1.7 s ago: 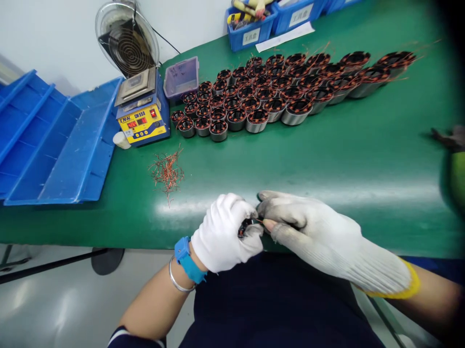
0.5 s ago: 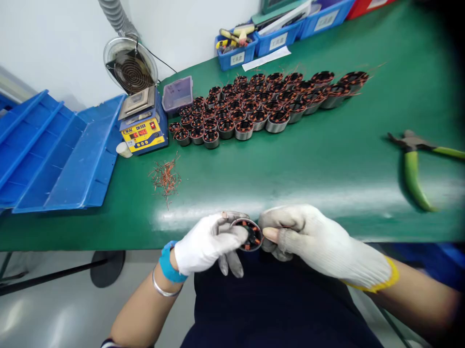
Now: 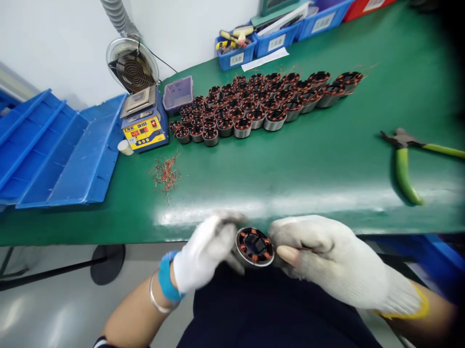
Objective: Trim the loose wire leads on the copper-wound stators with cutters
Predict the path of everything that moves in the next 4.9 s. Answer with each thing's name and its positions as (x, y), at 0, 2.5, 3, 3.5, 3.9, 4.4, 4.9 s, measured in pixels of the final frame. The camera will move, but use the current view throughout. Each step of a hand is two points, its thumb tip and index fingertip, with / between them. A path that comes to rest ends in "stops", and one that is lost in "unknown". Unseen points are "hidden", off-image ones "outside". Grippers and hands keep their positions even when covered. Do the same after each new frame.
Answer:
green-handled cutters: (405, 146) hidden hidden hidden (223, 200) (367, 134) (367, 134)
copper-wound stator: (254, 247) (215, 200) (215, 199) (215, 200) (200, 210) (248, 210) (388, 152)
left hand: (246, 235)/(250, 250) (219, 193)/(221, 197) (219, 192)/(220, 197) (218, 195)/(217, 195) (205, 217)/(192, 199) (241, 219)/(235, 205) (253, 213)/(226, 175)

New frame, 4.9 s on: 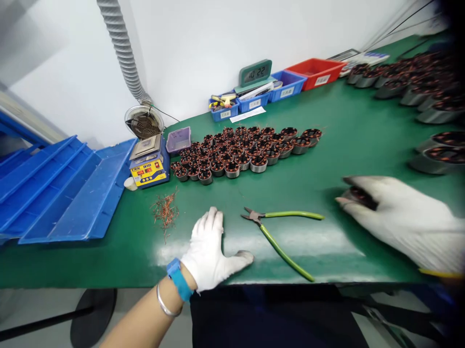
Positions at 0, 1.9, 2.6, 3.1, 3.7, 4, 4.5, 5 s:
copper-wound stator: (206, 176) (225, 242) (226, 247) (224, 248) (223, 247) (224, 248) (224, 254) (230, 256)
left hand: (248, 256)/(221, 213) (253, 265)/(214, 227) (246, 256)/(206, 214) (240, 259)/(210, 214) (238, 262)/(214, 216) (235, 264)/(216, 216) (235, 258)/(235, 246) (234, 257)/(236, 251)
right hand: (340, 192)/(346, 179) (294, 240)/(293, 221) (232, 231)/(236, 231) (232, 228)/(232, 229) (243, 243)/(242, 231) (241, 253)/(235, 243) (246, 251)/(245, 262) (254, 238)/(258, 240)

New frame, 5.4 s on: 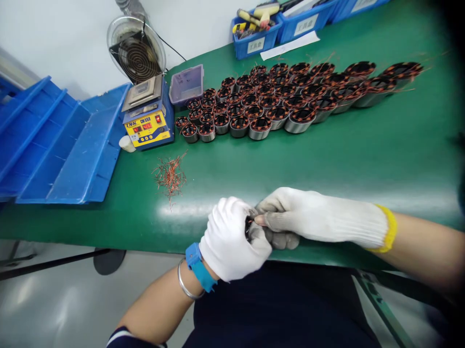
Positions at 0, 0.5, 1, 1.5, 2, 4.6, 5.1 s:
green-handled cutters: outside outside outside outside outside hidden (255, 214)
copper-wound stator: (250, 228) (260, 243) (280, 279) (290, 316) (265, 274) (222, 207) (217, 209)
left hand: (252, 231)/(253, 219) (264, 239)/(262, 220) (249, 268)/(250, 263) outside/(282, 346) (285, 291)/(273, 250) (231, 202)/(233, 205) (229, 207)/(227, 207)
right hand: (249, 230)/(269, 238) (269, 241)/(287, 261) (309, 284)/(324, 306) (319, 308)/(334, 323) (300, 287)/(281, 249) unknown

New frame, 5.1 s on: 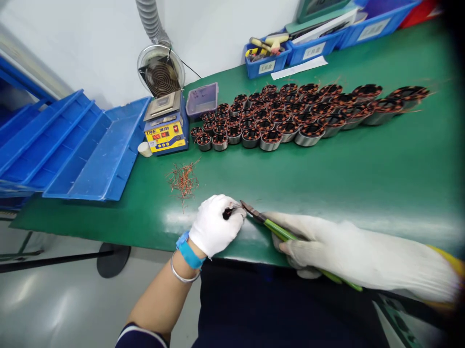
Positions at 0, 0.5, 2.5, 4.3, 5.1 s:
green-handled cutters: (266, 222) (269, 211) (320, 192) stops
copper-wound stator: (229, 213) (223, 226) hidden hidden hidden
copper-wound stator: (270, 140) (270, 140) (239, 235) (237, 233) (247, 242)
left hand: (241, 212)/(239, 212) (231, 229)/(223, 210) (275, 255)/(215, 199) (249, 246)/(230, 202) (248, 239)/(253, 236)
right hand: (277, 242)/(256, 218) (281, 230)/(275, 211) (256, 227)/(247, 219) (261, 250)/(260, 220) (279, 238)/(281, 253)

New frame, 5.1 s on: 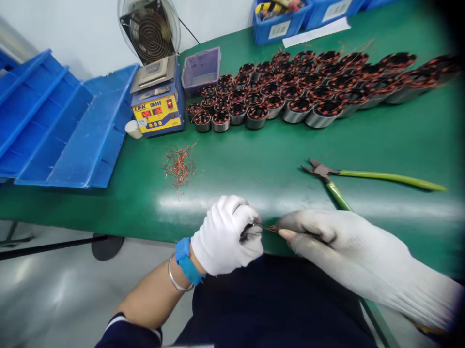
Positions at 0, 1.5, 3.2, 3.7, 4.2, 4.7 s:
green-handled cutters: (329, 176) (329, 176) (329, 176) (324, 179) (279, 230) (271, 222)
copper-wound stator: (248, 231) (279, 275) (224, 213) (232, 207) stops
left hand: (250, 229)/(256, 226) (242, 269)/(254, 240) (248, 225)/(219, 181) (233, 202)/(236, 204) (234, 200)/(237, 200) (237, 201)/(236, 204)
right hand: (284, 228)/(283, 241) (303, 287)/(327, 312) unknown

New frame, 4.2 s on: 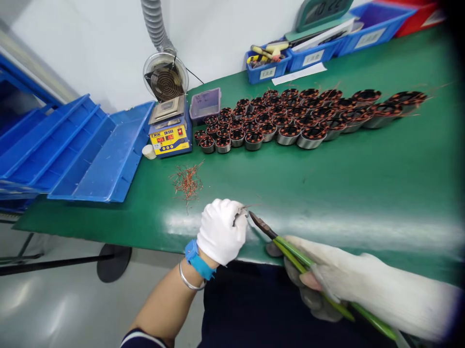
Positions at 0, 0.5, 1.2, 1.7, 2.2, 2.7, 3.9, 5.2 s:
green-handled cutters: (277, 239) (267, 229) (269, 231) (267, 226) (291, 208) stops
copper-wound stator: (238, 218) (239, 221) (238, 220) (228, 222) (221, 223) outside hidden hidden
copper-wound stator: (312, 137) (312, 137) (312, 137) (312, 137) (312, 137) (312, 137) (312, 137) (261, 208)
left hand: (238, 213)/(241, 214) (241, 215)/(241, 218) (242, 215)/(244, 216) (235, 218)/(220, 192) (203, 201)/(200, 185) (239, 199)/(220, 185) (277, 187)/(249, 160) (277, 221)/(245, 170)
right hand: (291, 273)/(274, 262) (270, 260)/(270, 255) (275, 265)/(268, 257) (278, 253)/(269, 241) (222, 236)/(218, 214) (445, 174)/outside outside (280, 211)/(282, 214)

